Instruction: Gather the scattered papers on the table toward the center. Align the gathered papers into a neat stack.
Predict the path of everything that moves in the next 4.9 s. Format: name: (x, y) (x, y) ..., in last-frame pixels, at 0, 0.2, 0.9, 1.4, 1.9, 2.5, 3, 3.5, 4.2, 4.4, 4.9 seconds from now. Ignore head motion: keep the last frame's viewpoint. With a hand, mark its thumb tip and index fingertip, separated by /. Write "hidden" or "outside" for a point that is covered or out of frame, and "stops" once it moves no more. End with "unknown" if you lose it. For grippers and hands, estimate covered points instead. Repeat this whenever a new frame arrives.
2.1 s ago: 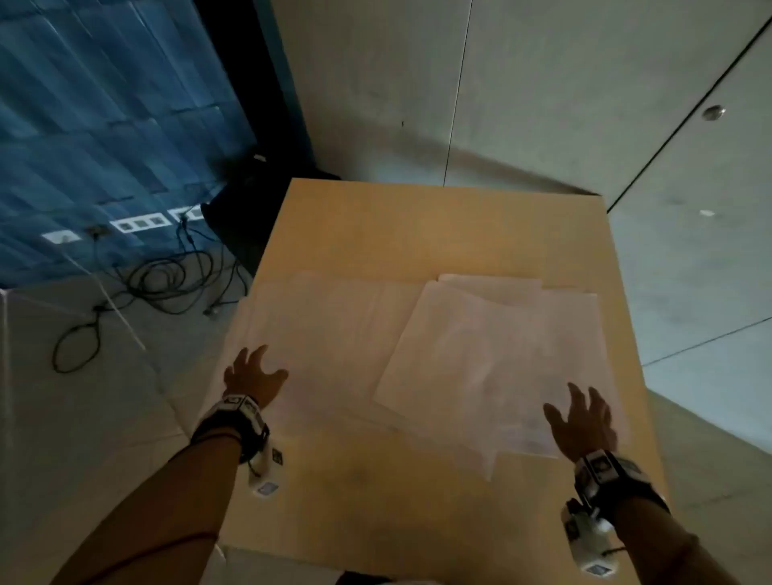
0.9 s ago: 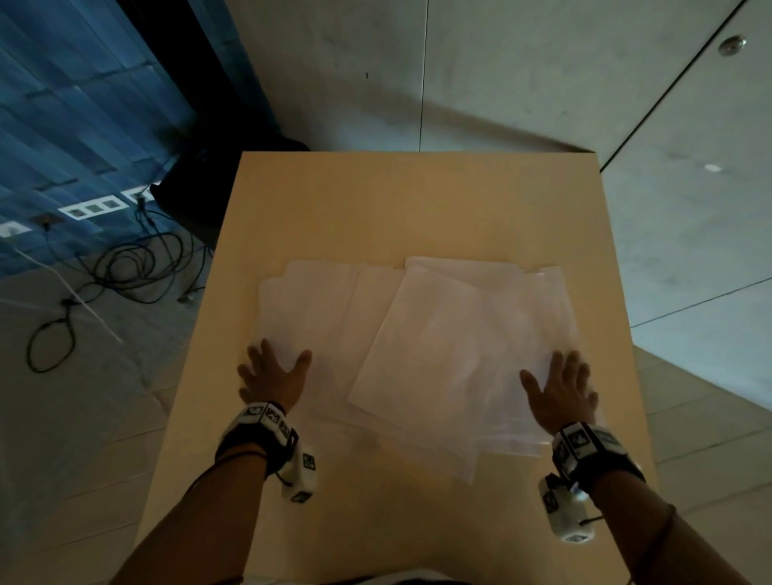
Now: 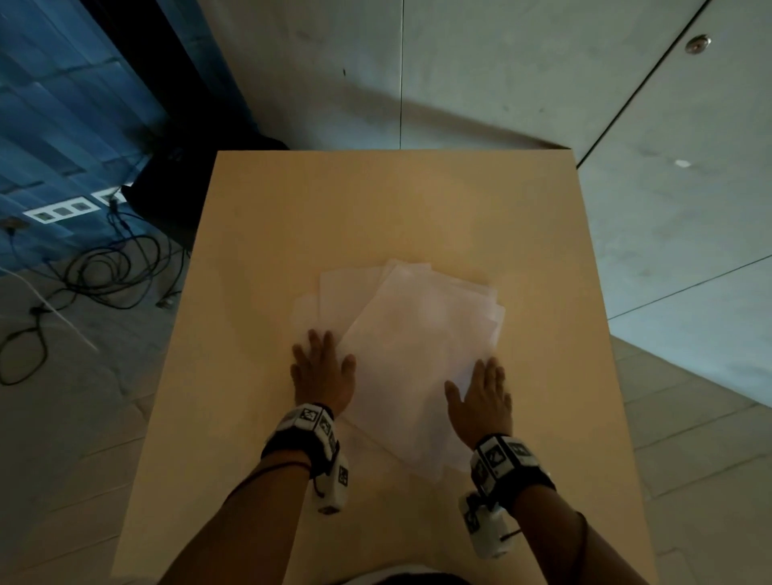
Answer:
white paper sheets: (402, 362) (410, 367) (414, 374) (413, 378) (413, 384) (413, 386) (415, 379) (414, 388) (419, 397) (418, 394) (417, 389)
left hand: (350, 355)/(327, 333) (357, 361)/(334, 340) (341, 347)/(303, 339) (350, 364)/(328, 356) (347, 364)/(322, 354) (347, 350)/(329, 346) (357, 345)/(338, 336) (367, 406)/(341, 390) (354, 408)/(329, 393) (356, 387)/(336, 377) (364, 363)/(345, 352)
right hand: (451, 381)/(483, 360) (474, 366)/(498, 352) (487, 350)/(509, 349) (461, 359)/(478, 365) (468, 362)/(492, 360) (464, 354)/(492, 354) (455, 345)/(479, 349) (459, 405)/(484, 394) (478, 410)/(502, 396) (468, 394)/(483, 383) (464, 369)/(481, 367)

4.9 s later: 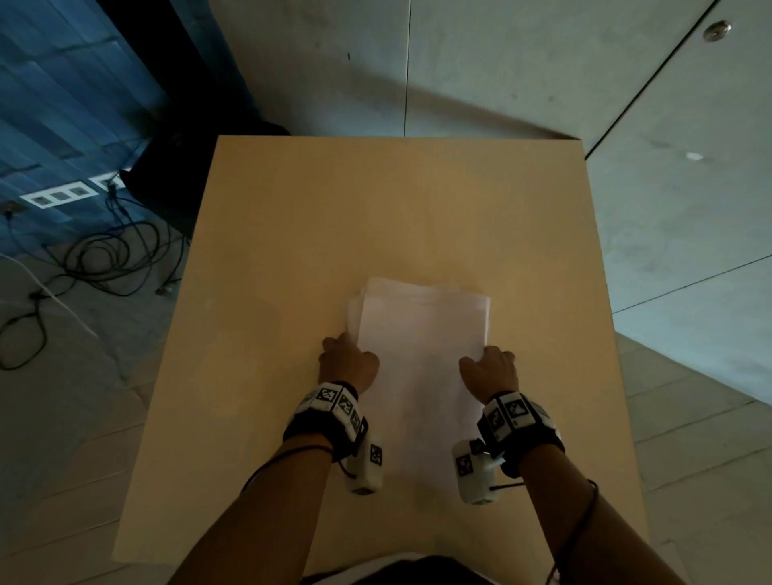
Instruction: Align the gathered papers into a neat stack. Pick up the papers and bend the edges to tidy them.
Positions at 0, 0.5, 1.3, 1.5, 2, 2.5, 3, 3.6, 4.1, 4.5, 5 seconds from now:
white paper sheets: (419, 380) (422, 384) (419, 390) (421, 393) (421, 391) (422, 401) (446, 341) (447, 330) (449, 331) (449, 352) (447, 344)
left hand: (366, 353)/(347, 342) (372, 359)/(350, 345) (375, 363)/(351, 345) (375, 363)/(351, 345) (373, 366)/(351, 345) (378, 367)/(346, 351) (372, 339)/(371, 329) (361, 347)/(353, 319) (367, 345)/(351, 307) (381, 351)/(367, 321) (380, 343)/(359, 306)
right hand: (466, 361)/(483, 359) (467, 355)/(494, 357) (446, 350)/(467, 358) (443, 350)/(463, 353) (441, 356)/(463, 353) (452, 389)/(453, 365) (500, 361)/(508, 329) (515, 345)/(519, 335) (525, 335)/(518, 330) (506, 354)/(526, 319) (499, 351)/(514, 322)

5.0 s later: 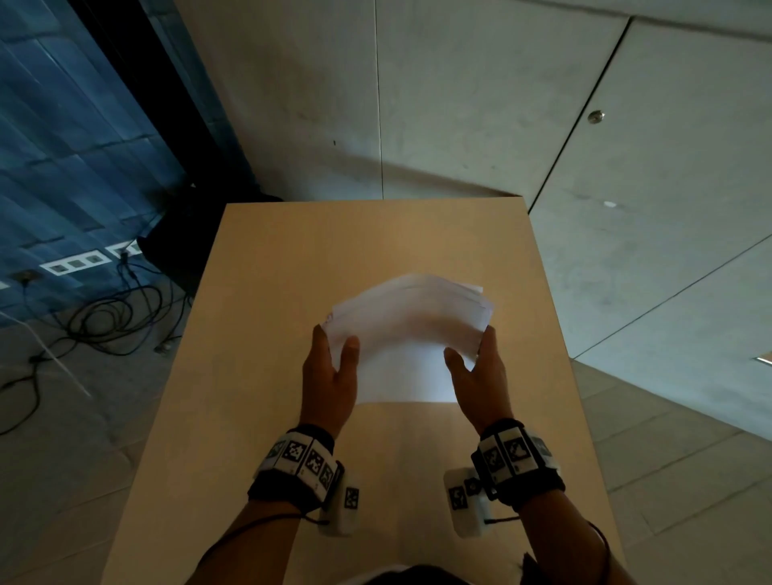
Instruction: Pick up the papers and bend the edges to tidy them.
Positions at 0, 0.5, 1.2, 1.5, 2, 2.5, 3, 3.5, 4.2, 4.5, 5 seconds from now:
white paper sheets: (408, 341) (413, 355) (417, 346) (414, 348) (412, 348) (418, 343) (434, 355) (417, 323) (410, 351) (408, 345) (409, 353)
left hand: (353, 339)/(337, 315) (354, 339)/(346, 322) (337, 311)/(344, 309) (333, 317)/(346, 316) (332, 321)/(349, 317) (357, 336)/(359, 319) (396, 331)/(395, 312) (325, 326)/(317, 316) (332, 364)/(335, 348) (335, 357)/(336, 341) (324, 350)/(322, 342)
right hand: (451, 347)/(462, 323) (456, 353)/(481, 317) (500, 304)/(483, 300) (482, 299)/(486, 305) (493, 302)/(484, 307) (490, 274)/(517, 255) (472, 312)/(464, 310) (495, 315)/(492, 312) (476, 357)/(483, 345) (466, 354)/(479, 344) (505, 341)/(480, 340)

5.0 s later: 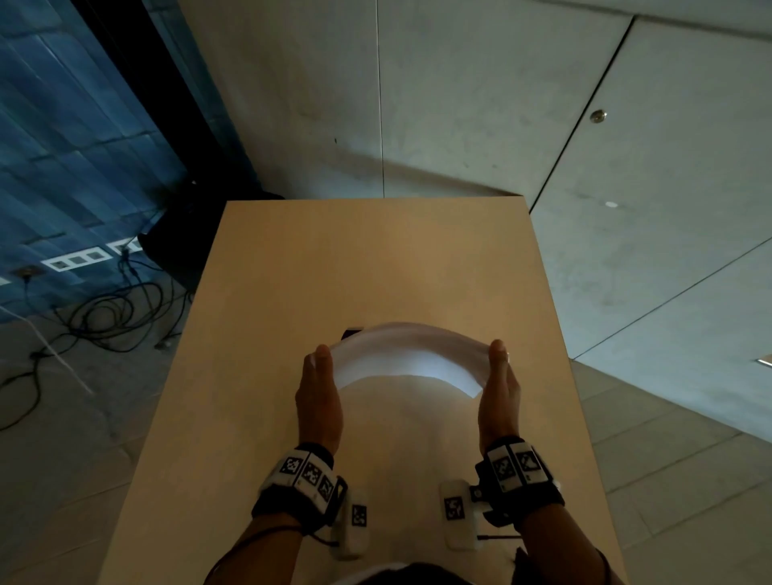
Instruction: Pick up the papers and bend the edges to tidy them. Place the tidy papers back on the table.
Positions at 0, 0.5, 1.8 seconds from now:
white paper sheets: (408, 352) (409, 363) (394, 389)
left hand: (322, 349)/(321, 341) (347, 336)/(345, 319) (347, 356)/(339, 352)
right hand: (504, 342)/(479, 341) (487, 311)/(509, 285) (428, 365)/(430, 355)

